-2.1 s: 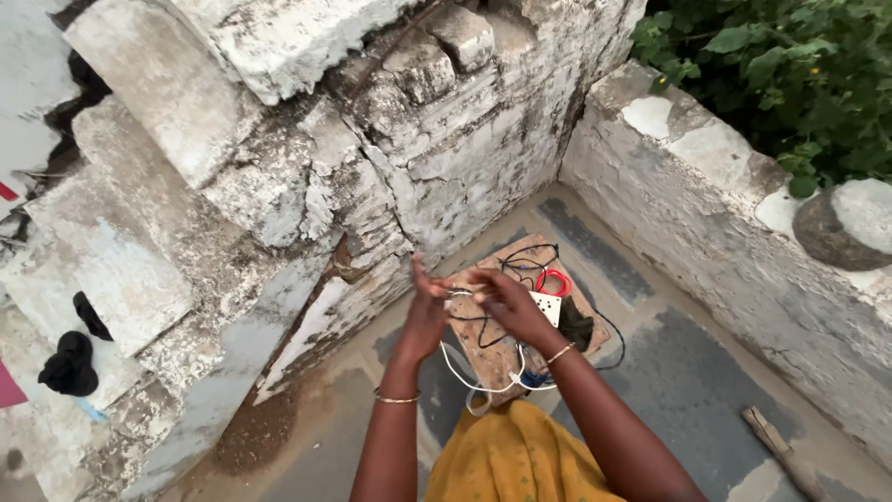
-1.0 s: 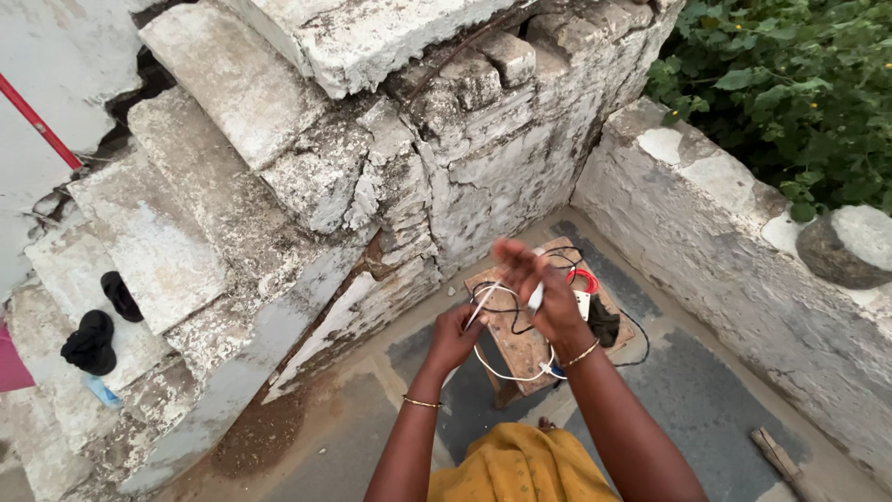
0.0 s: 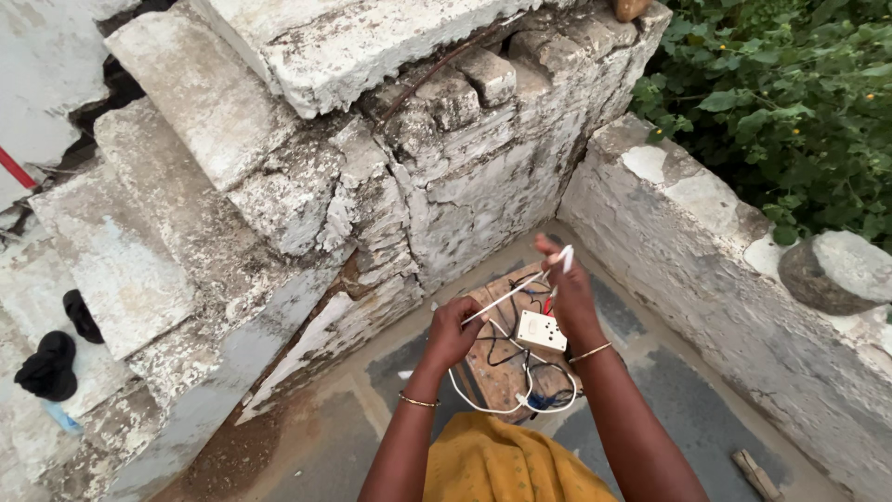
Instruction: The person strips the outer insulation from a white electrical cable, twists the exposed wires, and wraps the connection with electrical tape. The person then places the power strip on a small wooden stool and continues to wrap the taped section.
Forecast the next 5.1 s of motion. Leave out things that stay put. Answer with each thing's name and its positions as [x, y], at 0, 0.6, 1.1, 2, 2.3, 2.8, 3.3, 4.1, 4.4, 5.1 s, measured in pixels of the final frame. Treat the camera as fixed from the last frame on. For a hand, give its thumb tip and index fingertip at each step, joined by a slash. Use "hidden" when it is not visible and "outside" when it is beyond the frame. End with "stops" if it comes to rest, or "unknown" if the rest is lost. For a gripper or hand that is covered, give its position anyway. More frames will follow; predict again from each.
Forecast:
short white charging cable: [537, 275] [540, 276] [568, 276] [606, 282] [540, 309] [523, 336] [524, 325] [509, 312] [510, 314] [515, 319]
left hand: [486, 316]/[480, 315] [518, 297]/[519, 289] [521, 311]/[522, 308] [517, 342]/[520, 333] [504, 323]/[512, 316] [519, 318]/[520, 313] [516, 308]/[526, 317] [498, 306]/[496, 299] [497, 306]/[490, 295] [506, 312]/[508, 300]
right hand: [552, 256]/[538, 245] [569, 262]/[559, 272] [554, 285]/[546, 280] [599, 272]/[590, 266] [531, 318]/[525, 317] [546, 324]/[534, 345] [553, 307]/[539, 327] [521, 308]/[515, 305] [525, 308]/[516, 308] [531, 309]/[520, 308]

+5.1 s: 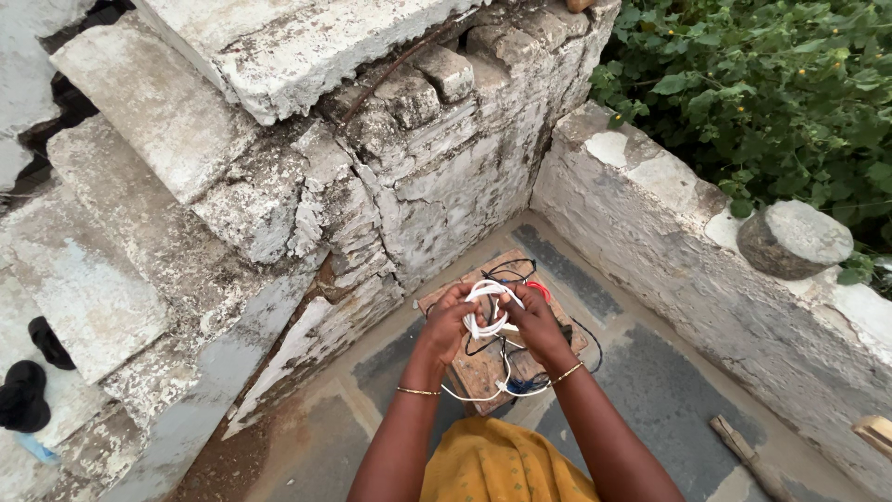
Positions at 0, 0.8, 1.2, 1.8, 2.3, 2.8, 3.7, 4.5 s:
short white charging cable: [486, 307] [489, 326] [482, 318] [480, 308] [481, 316] [471, 331] [543, 322] [536, 290]
left hand: [478, 301]/[479, 289] [482, 304]/[485, 312] [473, 299]/[470, 304] [460, 287]/[466, 298] [464, 294]/[470, 304] [461, 303]/[458, 308] [489, 325]/[488, 323] [530, 354]/[531, 356]
right hand: [500, 295]/[490, 295] [511, 294]/[506, 289] [508, 310]/[503, 307] [492, 311]/[493, 293] [488, 316]/[495, 304] [484, 331]/[479, 332] [551, 326]/[547, 330] [538, 296]/[540, 291]

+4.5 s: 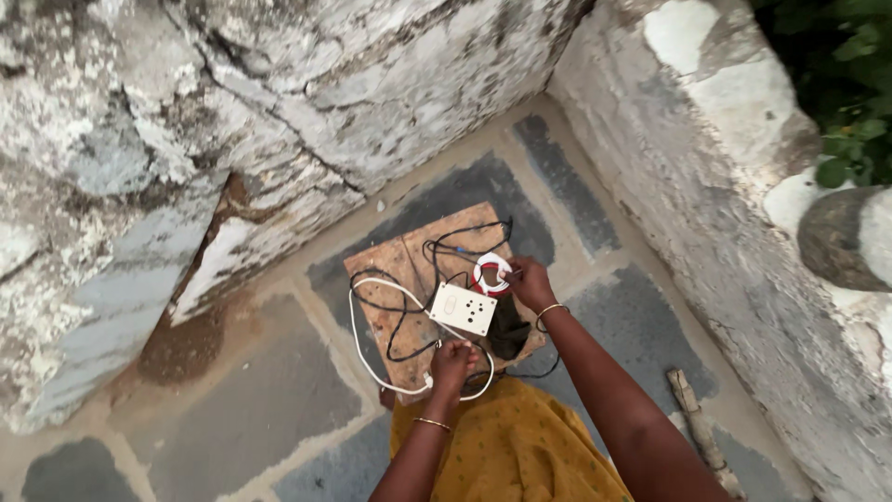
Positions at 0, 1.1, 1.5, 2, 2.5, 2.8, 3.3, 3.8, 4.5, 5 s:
long off-white cable: [379, 379] [381, 374] [345, 356] [129, 316] hidden outside [186, 345] [261, 451] outside outside
dark olive cloth: [507, 329] [518, 340] [511, 379] [487, 419] [484, 410] [486, 394] [466, 314] [407, 318] [323, 437] [339, 449]
left hand: [469, 340]/[472, 340] [395, 361]/[397, 375] [373, 320]/[375, 330] [216, 244]/[232, 253] outside outside [253, 271]/[266, 267] [348, 367]/[358, 367] [196, 493]/[200, 475] [285, 492]/[282, 473]
right hand: [497, 271]/[503, 263] [528, 329]/[526, 320] [534, 352]/[523, 361] [506, 392]/[511, 395] [499, 383]/[507, 377] [505, 360]/[504, 355] [486, 298]/[497, 267] [441, 315]/[434, 272] [328, 409]/[342, 399] [343, 442]/[363, 392]

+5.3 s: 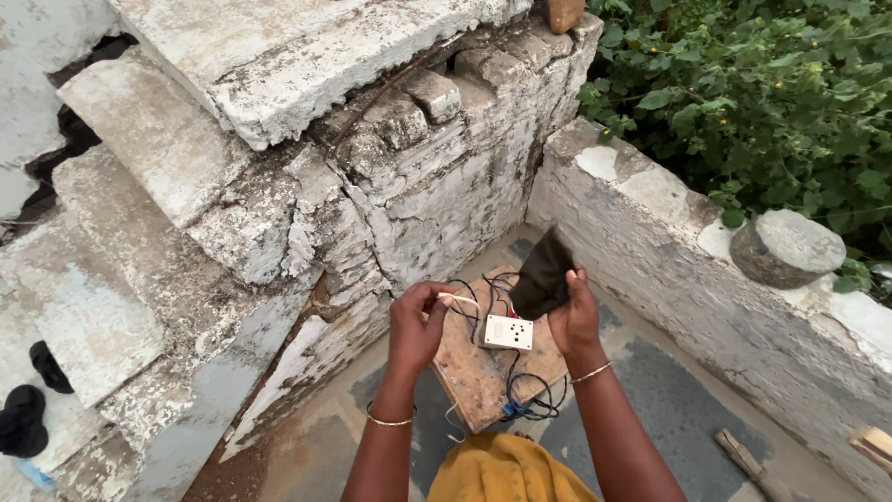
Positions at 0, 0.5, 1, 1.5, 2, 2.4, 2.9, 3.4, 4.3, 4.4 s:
long off-white cable: [453, 297] [450, 312] [489, 307] [490, 308] [491, 308] [488, 308] [484, 309] [483, 309] [482, 315] [480, 317]
dark olive cloth: [542, 276] [470, 285] [499, 311] [499, 318] [498, 315] [496, 306] [493, 300] [493, 300] [492, 319] [490, 322]
left hand: [449, 297]/[451, 292] [458, 293]/[461, 289] [492, 310]/[492, 295] [489, 308]/[489, 296] [481, 310]/[478, 306] [476, 312]/[475, 302] [476, 312]/[475, 300] [476, 313]/[473, 301] [466, 316]/[467, 318] [469, 311]/[472, 312]
right hand: [573, 274]/[562, 257] [471, 336]/[473, 285] [496, 304]/[494, 299] [499, 307]/[499, 312] [497, 313]/[508, 317] [493, 316]/[504, 315] [487, 318]/[498, 308] [491, 319]/[497, 307] [488, 324]/[501, 325] [487, 323]/[499, 327]

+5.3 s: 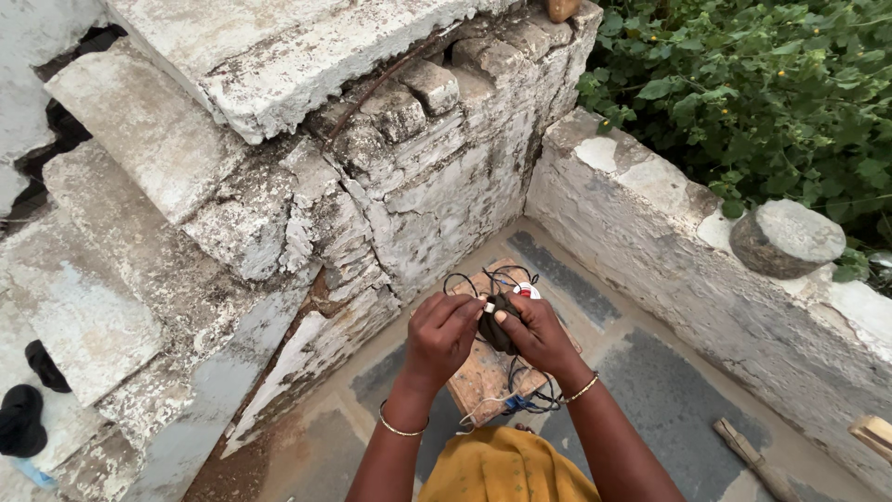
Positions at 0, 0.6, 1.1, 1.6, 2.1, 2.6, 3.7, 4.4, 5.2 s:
long off-white cable: [489, 308] [490, 310] [489, 313] [486, 309] [490, 311] [467, 279] [463, 288] [440, 321] [497, 331]
dark olive cloth: [496, 325] [496, 325] [496, 328] [493, 325] [494, 333] [487, 312] [478, 316] [476, 349] [525, 340]
left hand: [476, 314]/[480, 300] [476, 319]/[480, 303] [475, 319]/[480, 304] [476, 308]/[475, 306] [489, 308]/[485, 308] [442, 267]/[443, 268] [449, 279]/[448, 278] [392, 316]/[390, 311] [473, 340]/[475, 348]
right hand: [497, 312]/[501, 321] [497, 314]/[508, 326] [496, 315]/[507, 330] [493, 314]/[499, 324] [497, 295]/[502, 307] [493, 295]/[492, 290] [481, 303]/[488, 290] [484, 337]/[485, 331] [531, 324]/[527, 318]

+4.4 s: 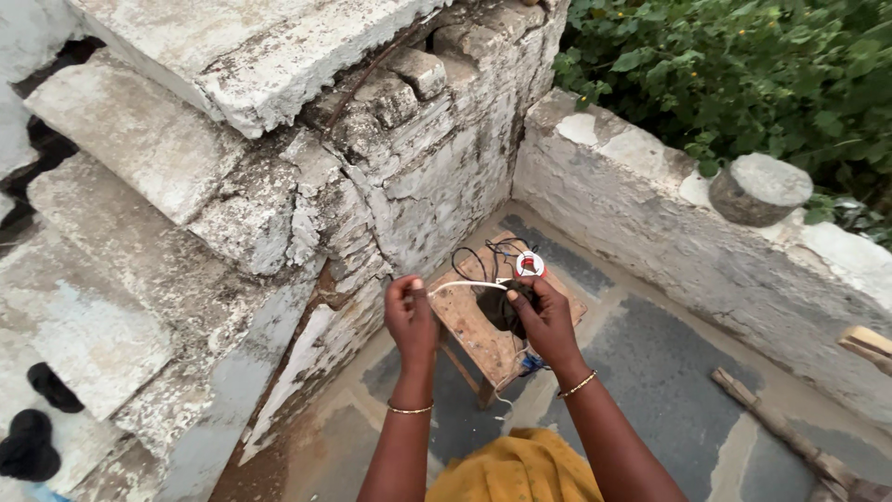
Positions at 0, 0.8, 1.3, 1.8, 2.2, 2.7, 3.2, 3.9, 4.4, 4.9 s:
long off-white cable: [467, 283] [522, 288] [525, 294] [513, 308] [538, 299] [511, 297] [522, 294] [530, 295] stops
dark olive cloth: [503, 307] [551, 289] [574, 293] [552, 318] [571, 293] [529, 297] [529, 301] [556, 308] [540, 305] [538, 312]
left hand: [422, 282]/[419, 280] [498, 302]/[500, 309] [491, 301]/[493, 307] [498, 305]/[493, 305] [503, 305]/[499, 310] [512, 295]/[513, 296] [514, 299]/[514, 300] [507, 289]/[503, 291] [520, 288]/[512, 290] [519, 298]/[513, 297]
right hand: [510, 294]/[510, 290] [555, 274]/[551, 269] [579, 282]/[578, 275] [555, 320]/[542, 312] [584, 286]/[580, 280] [542, 301]/[536, 274] [542, 311]/[535, 292] [559, 298]/[555, 295] [549, 295]/[547, 284] [553, 302]/[550, 294]

